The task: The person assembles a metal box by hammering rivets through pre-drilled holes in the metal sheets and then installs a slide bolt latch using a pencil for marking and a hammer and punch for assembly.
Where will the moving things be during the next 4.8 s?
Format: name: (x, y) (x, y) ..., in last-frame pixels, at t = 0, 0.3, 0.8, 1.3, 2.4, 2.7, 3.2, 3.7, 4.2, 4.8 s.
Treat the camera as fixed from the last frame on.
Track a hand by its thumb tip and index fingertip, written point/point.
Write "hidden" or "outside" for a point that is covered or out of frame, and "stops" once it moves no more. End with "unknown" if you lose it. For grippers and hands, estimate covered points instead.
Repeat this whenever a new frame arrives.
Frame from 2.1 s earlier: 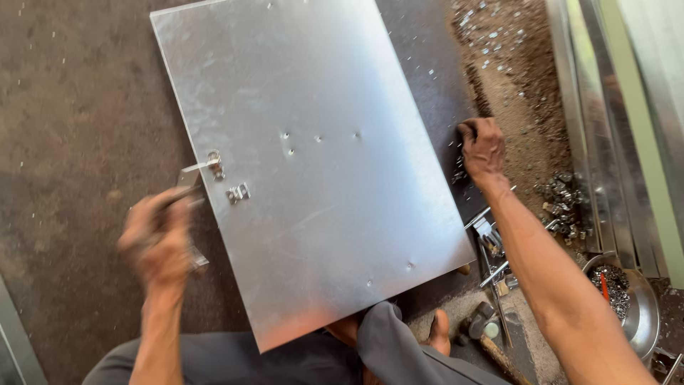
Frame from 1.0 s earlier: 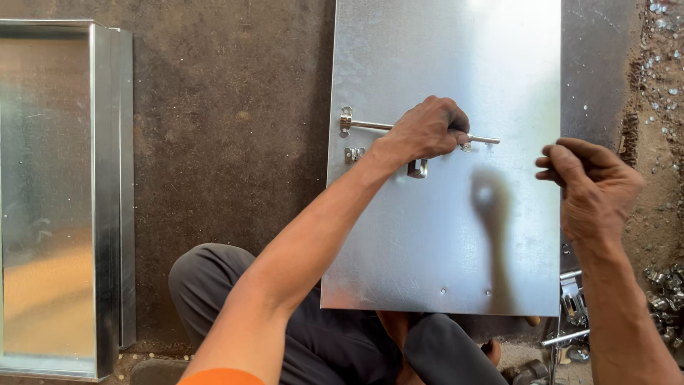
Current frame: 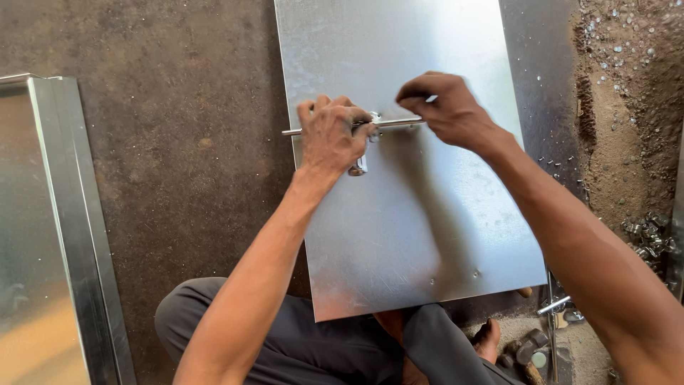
shiny sheet-metal door panel: (408, 130) (408, 130) (408, 130) (408, 130) (408, 130) (408, 130) (407, 130) (358, 65) (310, 107) (317, 79)
steel slide bolt latch: (361, 130) (364, 132) (362, 130) (362, 127) (362, 130) (364, 131) (386, 110) hidden hidden (408, 218)
left hand: (373, 127)/(370, 121) (378, 125)/(372, 119) (380, 125)/(375, 115) (379, 122)/(380, 113) (379, 124)/(378, 115) (345, 124)/(329, 87) (339, 207)/(322, 116) (448, 317)/(434, 211) (327, 358)/(308, 345) outside
right hand: (404, 100)/(398, 99) (386, 110)/(382, 111) (385, 108)/(387, 103) (399, 110)/(400, 111) (383, 129)/(407, 106) (388, 133)/(386, 115) (417, 116)/(415, 94) (372, 202)/(366, 185) (329, 251)/(319, 237) (320, 248)/(308, 238)

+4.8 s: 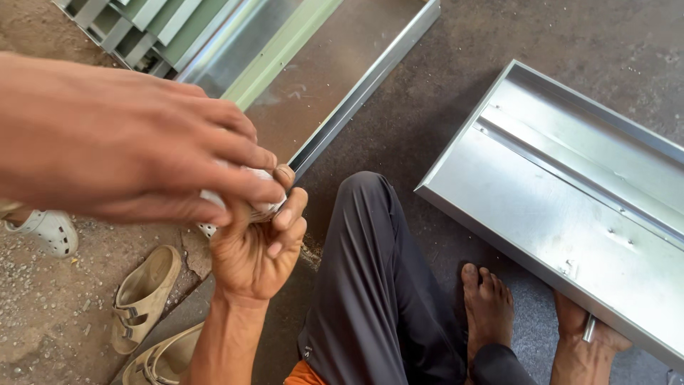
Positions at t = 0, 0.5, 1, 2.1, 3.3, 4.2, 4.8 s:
shiny sheet-metal door panel: (593, 203) (594, 231) (574, 262) (572, 222) (539, 242) (535, 247) (550, 263)
steel slide bolt latch: (590, 327) (583, 335) (581, 367) (583, 309) (532, 333) (530, 338) (537, 360)
ball-peen hammer with wooden handle: outside outside outside (609, 345) (644, 340) (668, 370) outside
small white paper packet: (252, 196) (286, 232) (294, 249) (294, 249) (294, 249) (294, 249) hidden
left hand: (228, 124)/(225, 88) (344, 228)/(348, 212) (513, 268)/(522, 272) (547, 225)/(563, 236) (495, 249)/(509, 255) (494, 257)/(508, 264) (505, 270)/(518, 279)
right hand: (489, 279)/(473, 265) (549, 298)/(526, 272) (603, 337)/(586, 309) (555, 303)/(589, 309) outside outside outside

